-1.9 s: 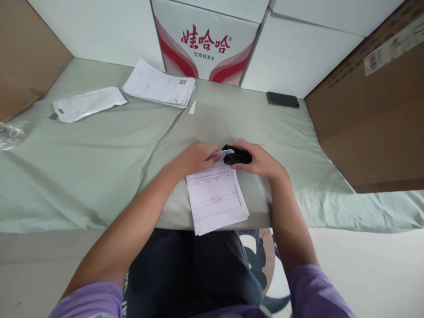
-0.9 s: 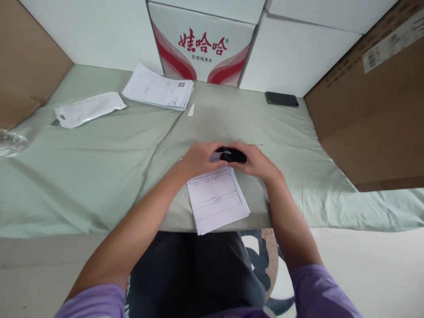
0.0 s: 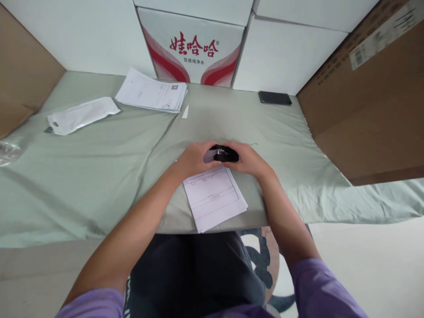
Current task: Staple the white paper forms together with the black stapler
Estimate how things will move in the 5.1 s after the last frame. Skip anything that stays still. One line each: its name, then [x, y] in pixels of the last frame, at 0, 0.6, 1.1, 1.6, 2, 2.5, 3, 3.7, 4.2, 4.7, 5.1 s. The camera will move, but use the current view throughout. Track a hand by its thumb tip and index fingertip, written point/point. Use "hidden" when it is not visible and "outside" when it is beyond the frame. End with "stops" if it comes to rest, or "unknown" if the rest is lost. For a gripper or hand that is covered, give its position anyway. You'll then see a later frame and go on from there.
black stapler: [225, 154] [225, 153] [226, 152] [225, 150] [255, 131] [253, 137] [249, 141] [247, 142] [247, 137] [242, 140] [236, 145]
left hand: [220, 162]/[219, 150] [220, 159]/[218, 151] [221, 158]/[219, 149] [222, 158]/[220, 142] [217, 152]/[219, 142] [212, 146]/[216, 146] stops
right hand: [223, 163]/[217, 150] [221, 161]/[216, 150] [223, 160]/[216, 148] [227, 157]/[218, 141] [249, 138]/[249, 121] [255, 134]/[249, 129] [253, 137]/[243, 135] [252, 137]/[241, 136] [245, 140]/[247, 136] [243, 146]/[240, 138] [240, 150]/[232, 141]

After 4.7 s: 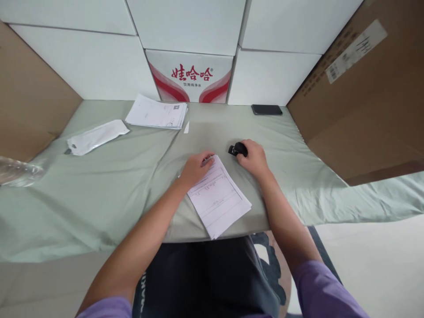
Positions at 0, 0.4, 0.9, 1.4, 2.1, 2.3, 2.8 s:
black stapler: [238, 149] [234, 154] [232, 157] [226, 158] stops
right hand: [240, 155]/[237, 148] [237, 158]/[230, 150] [237, 160]/[227, 150] [231, 161]/[219, 150] [241, 147]/[232, 139] [227, 145]/[221, 143] [218, 145]/[216, 147]

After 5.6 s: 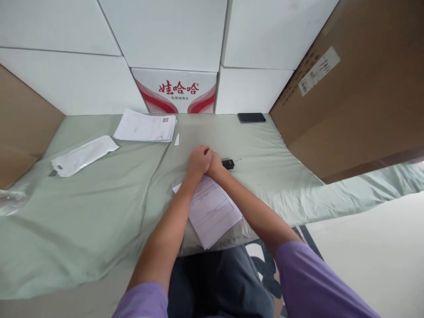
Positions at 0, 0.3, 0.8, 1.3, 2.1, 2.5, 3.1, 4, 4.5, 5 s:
black stapler: [225, 164] [225, 164] [227, 164] [228, 163] [214, 166] [216, 165] [218, 156] [221, 158] [219, 156] [215, 153]
left hand: [210, 150]/[211, 156] [208, 151]/[211, 156] [212, 152]/[216, 154] [215, 150]/[217, 153] [201, 164]/[205, 162] [209, 169]/[209, 171] [213, 157]/[214, 157] [211, 157]/[210, 158] [209, 157]/[210, 155] [210, 155]/[211, 154]
right hand: [200, 159]/[199, 158] [200, 158]/[198, 156] [202, 157]/[200, 155] [206, 155]/[204, 159] [213, 150]/[215, 156] [222, 144]/[223, 151] [216, 146]/[221, 156] [221, 143]/[222, 150] [220, 144]/[222, 149] [209, 152]/[212, 153]

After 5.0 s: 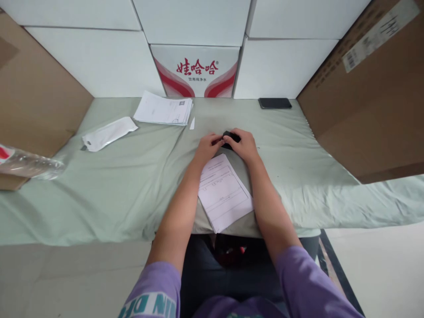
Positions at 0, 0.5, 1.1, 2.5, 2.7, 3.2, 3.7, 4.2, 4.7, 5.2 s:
black stapler: [231, 140] [228, 136] [235, 134] [221, 132] [218, 132] [211, 137] [208, 135] [201, 136] [211, 139] [212, 142]
left hand: [225, 140]/[226, 140] [219, 135]/[221, 133] [207, 126]/[206, 126] [162, 157]/[175, 163] [169, 234]/[180, 247] [181, 260]/[191, 272] [183, 261]/[192, 273] [187, 262]/[196, 274] stops
right hand: [224, 137]/[227, 139] [232, 129]/[231, 137] [240, 126]/[235, 133] [225, 130]/[225, 138] [225, 129]/[225, 141] [219, 134]/[221, 145] [207, 145]/[211, 145] [210, 146]/[209, 141] [218, 143]/[215, 136] [219, 145]/[216, 138]

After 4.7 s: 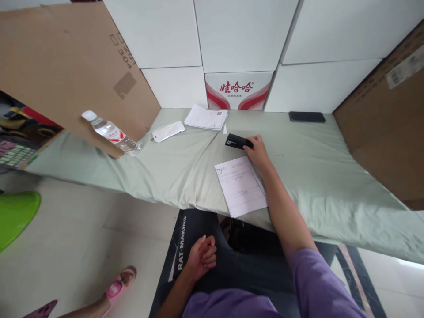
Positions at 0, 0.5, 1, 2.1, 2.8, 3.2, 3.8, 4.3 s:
left hand: [207, 235]/[211, 246] [207, 235]/[212, 247] [207, 235]/[212, 246] [207, 234]/[213, 243] [229, 226]/[227, 211] [234, 221]/[226, 204] [242, 201]/[238, 197] [223, 199]/[223, 197]
right hand: [244, 147]/[242, 141] [245, 148]/[243, 142] [249, 146]/[250, 137] [259, 142]/[260, 139] [260, 143]/[260, 139] [257, 145]/[257, 141] [255, 146]/[255, 143] [258, 145]/[258, 148]

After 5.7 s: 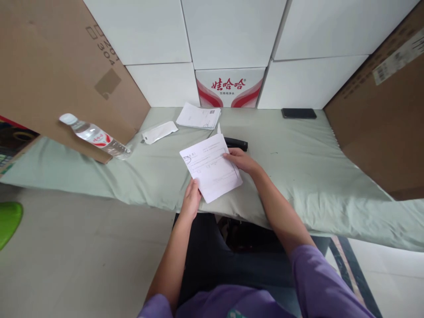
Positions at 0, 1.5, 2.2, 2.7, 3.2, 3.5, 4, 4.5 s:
set of white paper forms: [211, 168] [221, 176] [221, 188] [226, 185] [229, 188] stops
cream-colored stapler: hidden [177, 173] [202, 167] [240, 154] [241, 153] [241, 153] [240, 155] [239, 157]
left hand: [197, 177]/[199, 171] [174, 181]/[167, 175] [198, 172]/[199, 168] [219, 171]/[213, 157] [220, 171]/[213, 158] [222, 173]/[215, 169] [221, 164]/[222, 165] [223, 161]/[225, 166]
right hand: [222, 155]/[218, 157] [224, 157]/[220, 154] [214, 172]/[207, 162] [240, 156]/[238, 153] [242, 157]/[240, 154] stops

